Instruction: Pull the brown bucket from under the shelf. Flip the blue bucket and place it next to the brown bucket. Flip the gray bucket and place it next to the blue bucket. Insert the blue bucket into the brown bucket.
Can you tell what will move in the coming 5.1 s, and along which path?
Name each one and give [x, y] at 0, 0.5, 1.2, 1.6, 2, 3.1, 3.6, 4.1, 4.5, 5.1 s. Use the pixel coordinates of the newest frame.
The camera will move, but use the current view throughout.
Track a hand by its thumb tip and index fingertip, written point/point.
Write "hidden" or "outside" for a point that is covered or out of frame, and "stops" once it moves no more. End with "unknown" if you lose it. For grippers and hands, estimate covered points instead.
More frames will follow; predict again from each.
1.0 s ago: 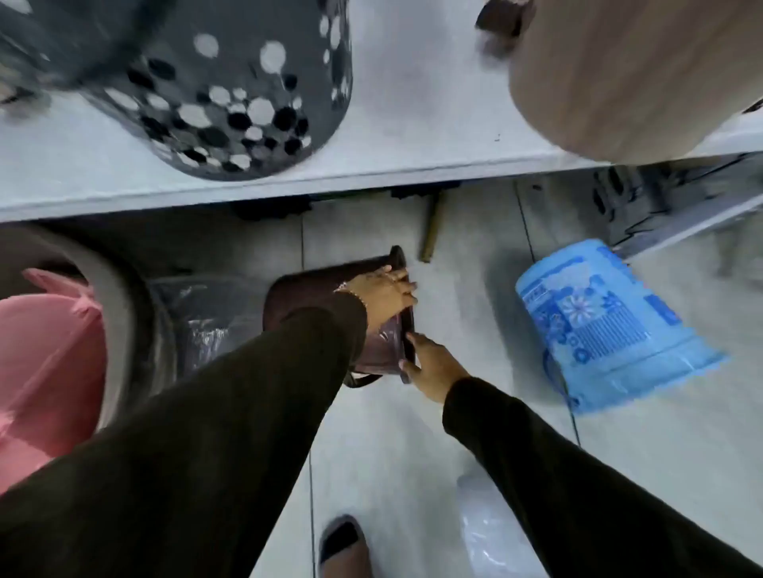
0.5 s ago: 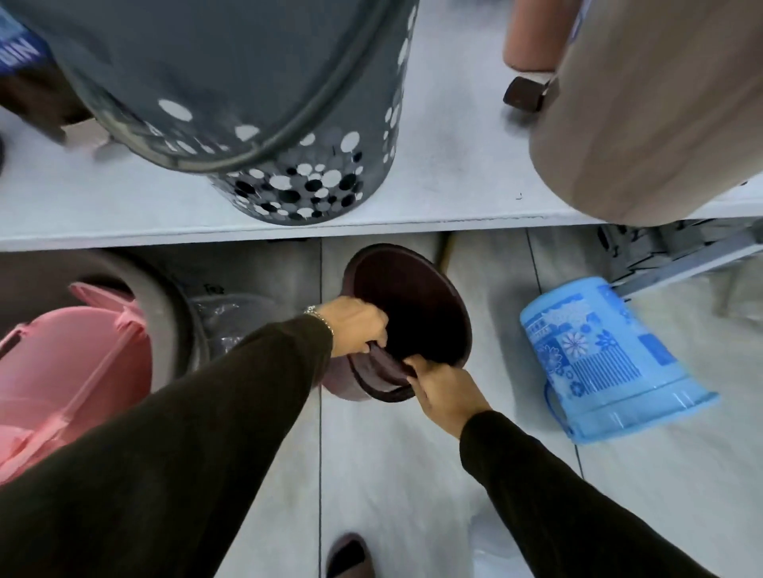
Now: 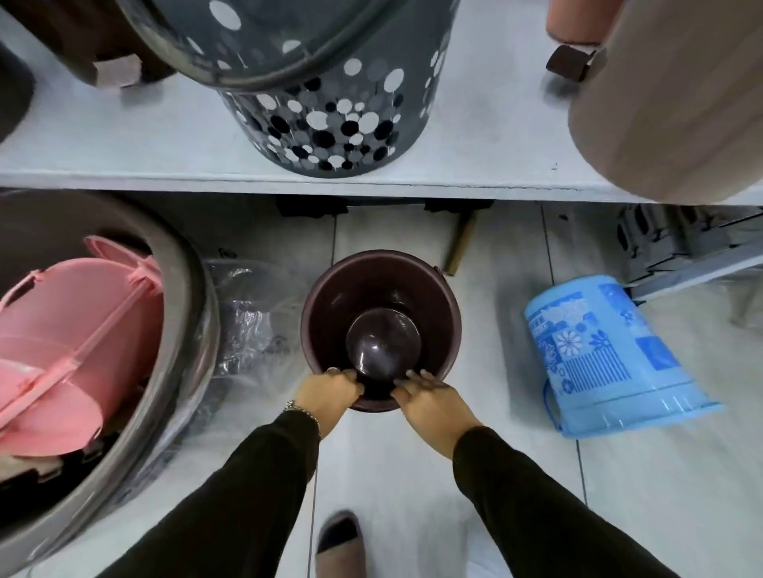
blue floral bucket: [610, 358] [641, 357] [676, 367] [671, 322] [667, 323] [663, 326] [663, 326] [663, 326] [666, 333] [672, 421]
small gray bucket: [485, 554] [485, 554] [485, 554] [485, 554] [485, 554] [512, 507] [525, 551] stops
left hand: [339, 396]/[361, 386] [504, 448]/[508, 389] [685, 407]/[672, 399] [645, 347]/[634, 347] [654, 382]/[622, 369] outside outside [665, 395]/[617, 375] [649, 391]/[617, 362] outside/[588, 512]
right hand: [417, 424]/[405, 406] [611, 432]/[612, 382] outside outside outside outside outside outside/[749, 435] [714, 410]/[696, 400] outside

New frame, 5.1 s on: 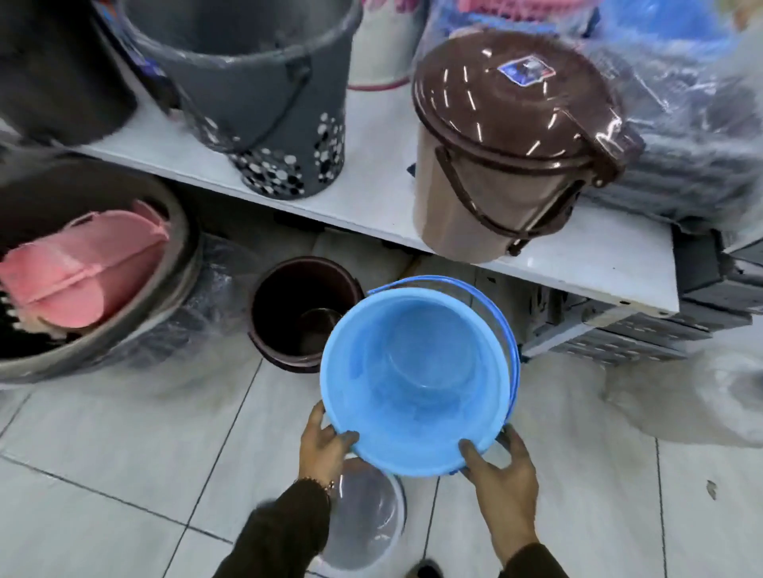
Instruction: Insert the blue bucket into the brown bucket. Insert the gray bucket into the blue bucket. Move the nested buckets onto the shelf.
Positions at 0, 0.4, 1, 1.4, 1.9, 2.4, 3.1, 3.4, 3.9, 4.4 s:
dark brown bucket: [300, 313] [300, 313] [300, 313] [300, 313] [300, 313] [300, 313] [300, 313] [292, 394] [308, 411] [281, 449]
blue floral bucket: [415, 379] [285, 307] [288, 322] [287, 331] [287, 331] [287, 331] [287, 331] [285, 328] [293, 339] [255, 358]
small gray bucket: [360, 515] [360, 515] [360, 515] [360, 515] [361, 500] [391, 420] [293, 327] [301, 337] [309, 347] [285, 360]
left hand: [350, 441]/[337, 402] [235, 381]/[216, 351] [244, 359]/[242, 350] [251, 416]/[244, 405] [313, 525]/[301, 499] [321, 463]/[314, 426] [221, 352]/[222, 331] [244, 354]/[223, 334] [242, 354]/[237, 343] [186, 380]/[184, 362]
right hand: [456, 442]/[487, 418] [330, 341]/[351, 319] [324, 353]/[341, 344] [341, 417]/[372, 406] [386, 537]/[398, 521] [426, 454]/[447, 427] [304, 343]/[329, 316] [314, 351]/[345, 330] [316, 367]/[362, 358] [304, 398]/[342, 381]

